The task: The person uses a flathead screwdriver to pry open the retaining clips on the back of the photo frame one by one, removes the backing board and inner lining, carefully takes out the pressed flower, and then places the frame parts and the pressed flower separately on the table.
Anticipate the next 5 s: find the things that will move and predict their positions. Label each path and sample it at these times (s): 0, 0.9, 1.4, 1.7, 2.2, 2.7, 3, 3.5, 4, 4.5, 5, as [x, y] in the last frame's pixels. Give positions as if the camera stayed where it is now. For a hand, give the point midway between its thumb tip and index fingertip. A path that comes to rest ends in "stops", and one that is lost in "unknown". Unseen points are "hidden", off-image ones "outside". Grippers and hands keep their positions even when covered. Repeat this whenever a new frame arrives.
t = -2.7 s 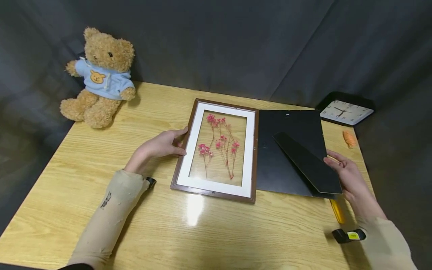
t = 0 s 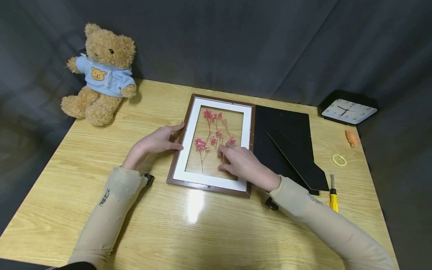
large branched pink flower sprig: [223, 146] [222, 150] [223, 151] [224, 146] [256, 169] [276, 206] [278, 213] [280, 219] stops
right hand: [222, 164] [230, 159] [234, 156] [239, 154] [269, 178] [287, 216] [290, 223] [296, 213] [271, 166] [223, 154] [197, 165]

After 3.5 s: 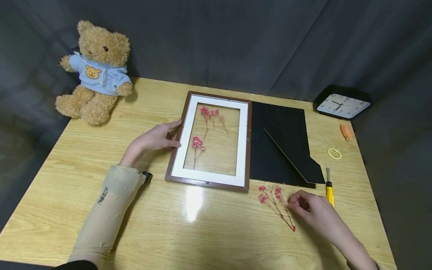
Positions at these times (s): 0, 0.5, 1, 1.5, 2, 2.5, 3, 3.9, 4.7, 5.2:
pink flower sprig with wide cluster: [197, 149] [197, 149] [197, 149] [197, 149] [199, 145] [202, 146] [200, 148] [203, 151] [268, 171] [294, 203]
right hand: [293, 206] [268, 160] [221, 150] [195, 161] [203, 162] [215, 152] [217, 154] [223, 156] [287, 183] [312, 217]

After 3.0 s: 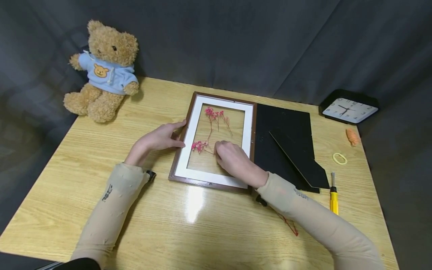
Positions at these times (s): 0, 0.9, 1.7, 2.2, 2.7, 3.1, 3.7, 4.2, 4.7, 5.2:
pink flower sprig with wide cluster: [205, 149] [207, 151] [273, 174] [298, 208] [305, 210] stops
right hand: [220, 155] [227, 157] [291, 187] [316, 223] [321, 227] [325, 218] [282, 167] [231, 135] [212, 130] [217, 131]

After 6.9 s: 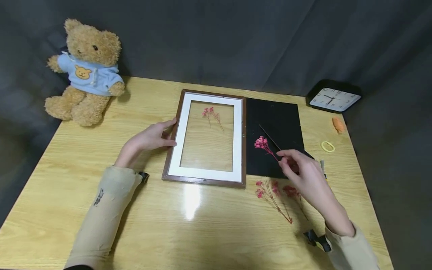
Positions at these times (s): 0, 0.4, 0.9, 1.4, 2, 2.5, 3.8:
pink flower sprig with dense cluster: [268, 149] [308, 179] [315, 199] stops
slender pink flower sprig: [219, 120] [219, 120] [219, 120] [219, 120] [219, 120] [219, 120] [216, 111]
right hand: [284, 160] [320, 195] [328, 213] [331, 211] [291, 161] [234, 121] [229, 115]

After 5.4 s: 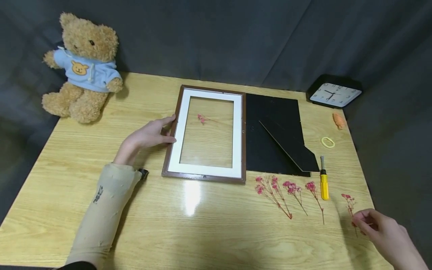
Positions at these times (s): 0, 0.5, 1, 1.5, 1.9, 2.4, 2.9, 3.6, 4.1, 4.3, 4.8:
slender pink flower sprig: [351, 208] [343, 211] [334, 214] stops
small pink flower sprig: [204, 119] [204, 119] [204, 119] [204, 119] [204, 119] [204, 119] [204, 115] [211, 112] [241, 123] [255, 134] [283, 170]

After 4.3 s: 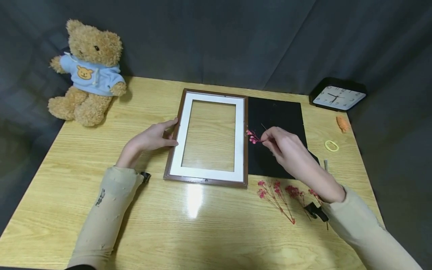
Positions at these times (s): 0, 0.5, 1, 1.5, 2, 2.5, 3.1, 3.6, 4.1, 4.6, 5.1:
small pink flower sprig: [254, 138] [285, 175] [303, 217] [301, 226] stops
right hand: [267, 142] [297, 183] [313, 228] [314, 240] [316, 241] [318, 240] [293, 191] [249, 151] [228, 172] [226, 176] [226, 177]

